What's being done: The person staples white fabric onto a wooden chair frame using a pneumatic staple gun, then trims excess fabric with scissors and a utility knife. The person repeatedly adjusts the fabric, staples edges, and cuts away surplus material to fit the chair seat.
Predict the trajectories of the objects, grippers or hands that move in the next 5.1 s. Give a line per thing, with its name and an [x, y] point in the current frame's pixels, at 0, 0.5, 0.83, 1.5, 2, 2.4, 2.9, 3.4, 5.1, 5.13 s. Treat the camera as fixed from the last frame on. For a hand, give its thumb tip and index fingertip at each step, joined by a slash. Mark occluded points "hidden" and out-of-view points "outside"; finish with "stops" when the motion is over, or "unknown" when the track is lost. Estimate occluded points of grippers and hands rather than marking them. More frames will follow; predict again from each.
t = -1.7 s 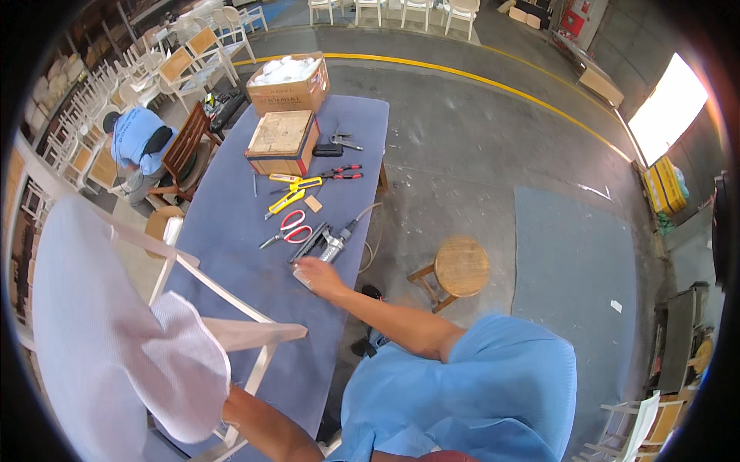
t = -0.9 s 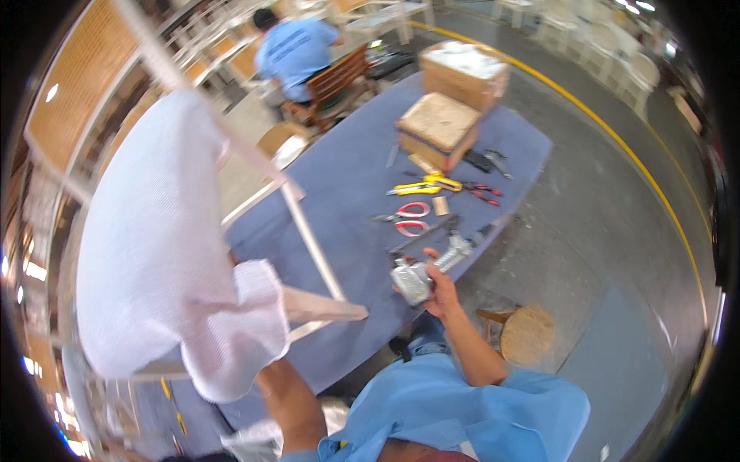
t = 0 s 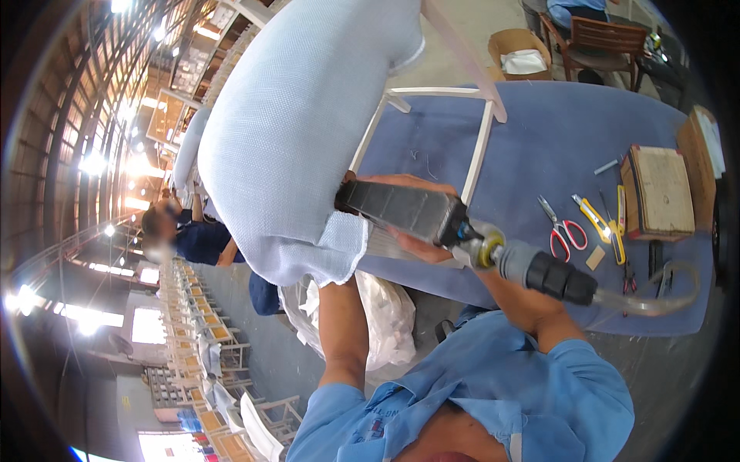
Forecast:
wooden chair with white fabric seat: [312, 127] [308, 124] [304, 135] [302, 142] [295, 150] [292, 148] [304, 147] [310, 158] stops
pneumatic staple gun: [445, 229] [437, 242] [479, 197] [431, 155] [424, 142] [422, 136] [534, 259] [541, 294] [514, 263] [514, 263]
yellow utility knife: [593, 217] [593, 217] [593, 217] [593, 217] [593, 217] [593, 217] [593, 217] [593, 217] [347, 254] [344, 259]
left hand: [292, 135]/[328, 106] [291, 125]/[333, 95] [283, 111]/[322, 80] [286, 109]/[329, 79] [282, 140]/[326, 108] [277, 157]/[319, 120] [332, 209]/[369, 178] [358, 237]/[408, 223] [329, 245]/[321, 214] [331, 245]/[323, 214]
right hand: [397, 229]/[390, 209] [389, 231]/[380, 210] [406, 220]/[394, 201] [396, 214]/[395, 209] [403, 211]/[385, 180] [397, 212]/[381, 192] [509, 248]/[521, 226] [536, 279]/[538, 273] [399, 202]/[340, 214] [396, 205]/[337, 218]

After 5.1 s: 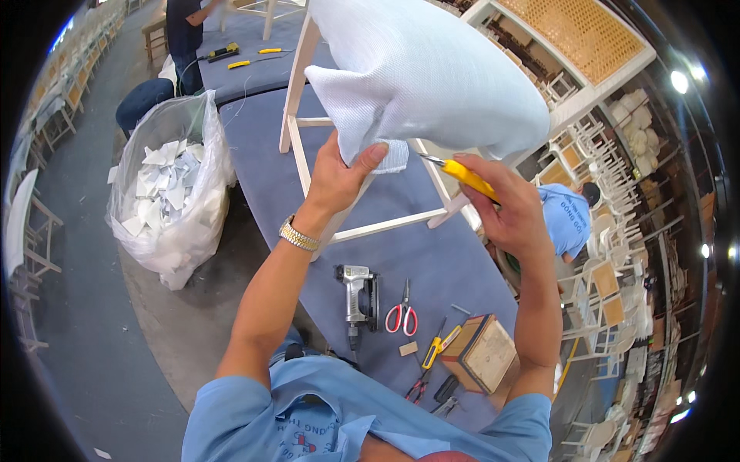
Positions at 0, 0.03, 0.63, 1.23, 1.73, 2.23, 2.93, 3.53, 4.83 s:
wooden chair with white fabric seat: [422, 98] [420, 96] [415, 80] [417, 82] [430, 117] [433, 111] [445, 104] [444, 102] [454, 100]
red and white scissors: [402, 312] [402, 312] [402, 312] [402, 312] [402, 312] [403, 308] [436, 246] [408, 204] [356, 196]
yellow utility knife: [467, 177] [460, 176] [422, 147] [430, 148] [456, 294] [445, 330] stops
left hand: [386, 146]/[372, 122] [385, 148]/[372, 123] [377, 145]/[373, 121] [375, 147]/[369, 121] [353, 153]/[343, 131] [335, 164]/[387, 167] [336, 149]/[332, 142] [342, 160]/[331, 151] [336, 176]/[333, 166]
right hand: [469, 188]/[462, 155] [464, 187]/[455, 153] [450, 160]/[424, 134] [461, 161]/[433, 136] [456, 303]/[460, 287] [397, 320]/[407, 308] [422, 267]/[416, 239] [392, 212]/[390, 209] [338, 200]/[334, 187]

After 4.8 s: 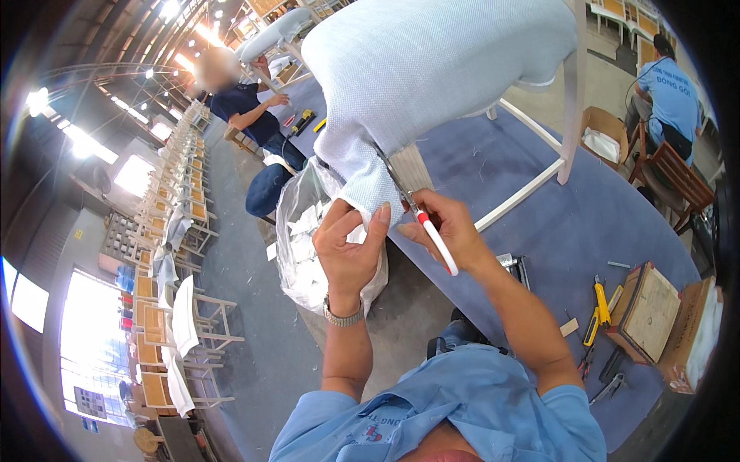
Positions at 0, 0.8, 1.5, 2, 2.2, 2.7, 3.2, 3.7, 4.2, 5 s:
wooden chair with white fabric seat: [439, 79] [438, 80] [438, 79] [437, 62] [433, 59] [432, 60] [441, 64] [439, 68] [450, 65] [446, 70]
red and white scissors: [419, 215] [412, 204] [415, 208] [413, 205] [421, 201] [425, 178] [345, 141] [327, 147] [324, 184] [462, 340]
white fabric scrap: hidden hidden hidden hidden hidden hidden hidden hidden [420, 237] [361, 285]
left hand: [383, 211]/[377, 205] [377, 223]/[371, 211] [375, 229]/[368, 216] [384, 230]/[379, 214] [390, 225]/[388, 210] [410, 230]/[418, 214] [403, 243]/[414, 228] [408, 257]/[416, 240] [421, 308]/[431, 291] [367, 287]/[370, 294]
right hand: [399, 228]/[403, 214] [389, 223]/[396, 200] [394, 226]/[402, 203] [397, 219]/[400, 201] [406, 213]/[412, 195] [461, 214]/[463, 153] [426, 192]/[433, 114] [389, 202]/[419, 126] [352, 241]/[403, 172] [462, 346]/[481, 332]

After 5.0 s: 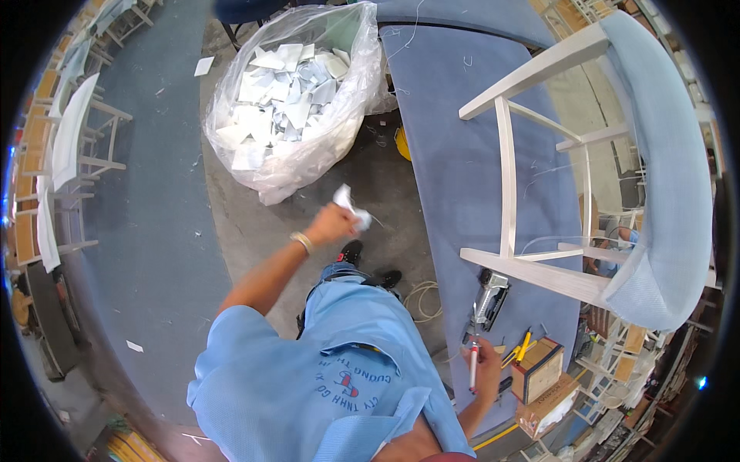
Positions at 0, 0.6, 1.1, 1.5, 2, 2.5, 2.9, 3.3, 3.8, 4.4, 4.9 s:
wooden chair with white fabric seat: [642, 179] [642, 179] [642, 179] [652, 186] [658, 211] [679, 307] [682, 290] [681, 282] [688, 295] [688, 300] [679, 319]
red and white scissors: [474, 360] [445, 333] [491, 343] [500, 349] stops
left hand: [361, 218]/[357, 226] [383, 239]/[376, 232] [423, 227]/[418, 212] [575, 283]/[579, 248] [581, 289]/[583, 262] [629, 293]/[628, 257] [632, 323]/[637, 319] [612, 325]/[610, 326] [610, 322]/[612, 322] [612, 325]/[618, 325] [668, 342]/[670, 336]
right hand: [459, 355]/[473, 345] [441, 335]/[455, 325] [488, 342]/[498, 339] [479, 310]/[494, 304] [487, 309]/[503, 301] [646, 354]/[671, 352] [653, 329]/[679, 319] [650, 332]/[672, 320] [653, 350]/[682, 335] [651, 318]/[673, 334] [652, 333]/[653, 346]

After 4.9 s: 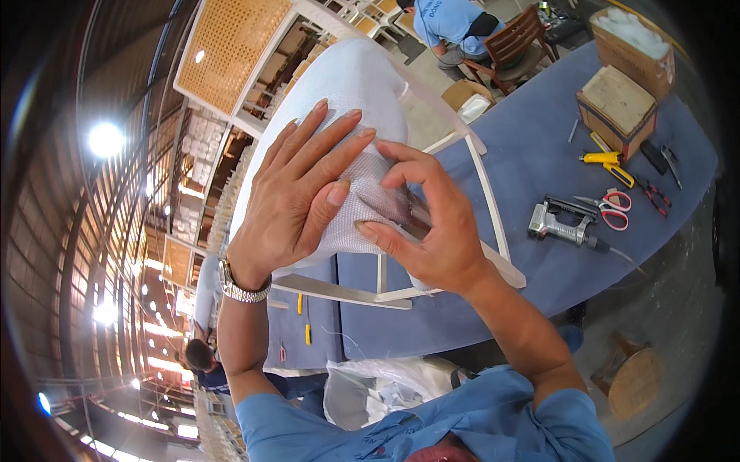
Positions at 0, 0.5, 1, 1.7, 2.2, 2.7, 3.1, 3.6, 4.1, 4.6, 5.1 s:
wooden chair with white fabric seat: [330, 156] [331, 150] [341, 145] [343, 148] [346, 147] [335, 153] [331, 171] [353, 163] [365, 145] [356, 172] [349, 183]
small flat wooden piece: hidden hidden hidden hidden hidden hidden hidden hidden [618, 196] [605, 181] [439, 161]
left hand: [345, 184]/[360, 133] [364, 207]/[369, 141] [373, 211]/[367, 140] [388, 230]/[364, 133] [388, 231]/[362, 131] [392, 246]/[351, 181] [393, 234]/[408, 199] [391, 220]/[414, 170] [367, 268]/[384, 214] [409, 259]/[418, 207] [413, 239]/[412, 195]
right hand: [369, 227]/[388, 177] [378, 207]/[396, 194] [382, 257]/[408, 234] [398, 257]/[420, 254] [407, 250]/[430, 253] [414, 239]/[430, 237] [418, 233]/[432, 233] [422, 243]/[419, 234] [611, 198]/[614, 199] [598, 181]/[606, 178] [451, 168]/[438, 145]

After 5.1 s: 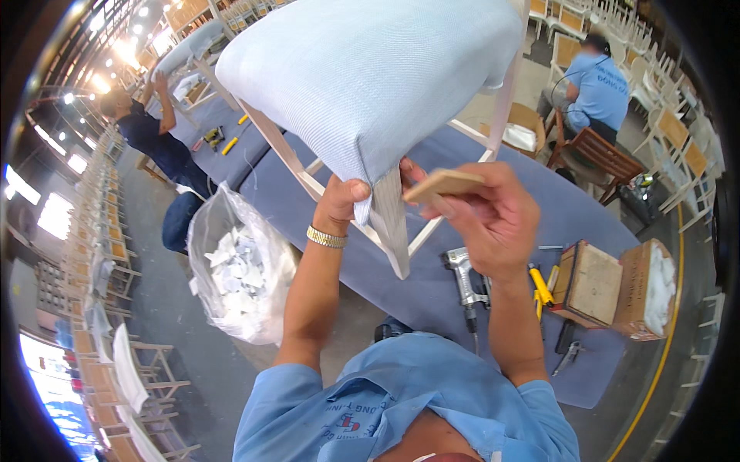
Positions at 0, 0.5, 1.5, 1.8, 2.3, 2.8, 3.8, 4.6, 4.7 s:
wooden chair with white fabric seat: [370, 98] [350, 102] [360, 90] [354, 93] [384, 119] [378, 111] [328, 91] [317, 104] [314, 106]
yellow-handled screwdriver: [539, 305] [539, 305] [539, 305] [539, 305] [539, 305] [539, 305] [536, 301] [606, 322] [578, 328]
small flat wooden piece: [443, 185] [397, 175] [515, 301] stops
left hand: [364, 194]/[402, 155] [379, 183]/[404, 144] [394, 224]/[398, 181] [396, 206]/[383, 175] [308, 185]/[318, 124] [329, 167]/[334, 120] [392, 157]/[380, 132] [389, 143]/[379, 115] [378, 141]/[382, 117]
right hand: [445, 192]/[459, 168] [403, 186]/[420, 189] [515, 299]/[521, 299] [518, 287]/[524, 284] [440, 307]/[444, 299] [537, 298]/[542, 298] [532, 305]/[544, 299] [599, 345]/[621, 313] [578, 347]/[604, 303]

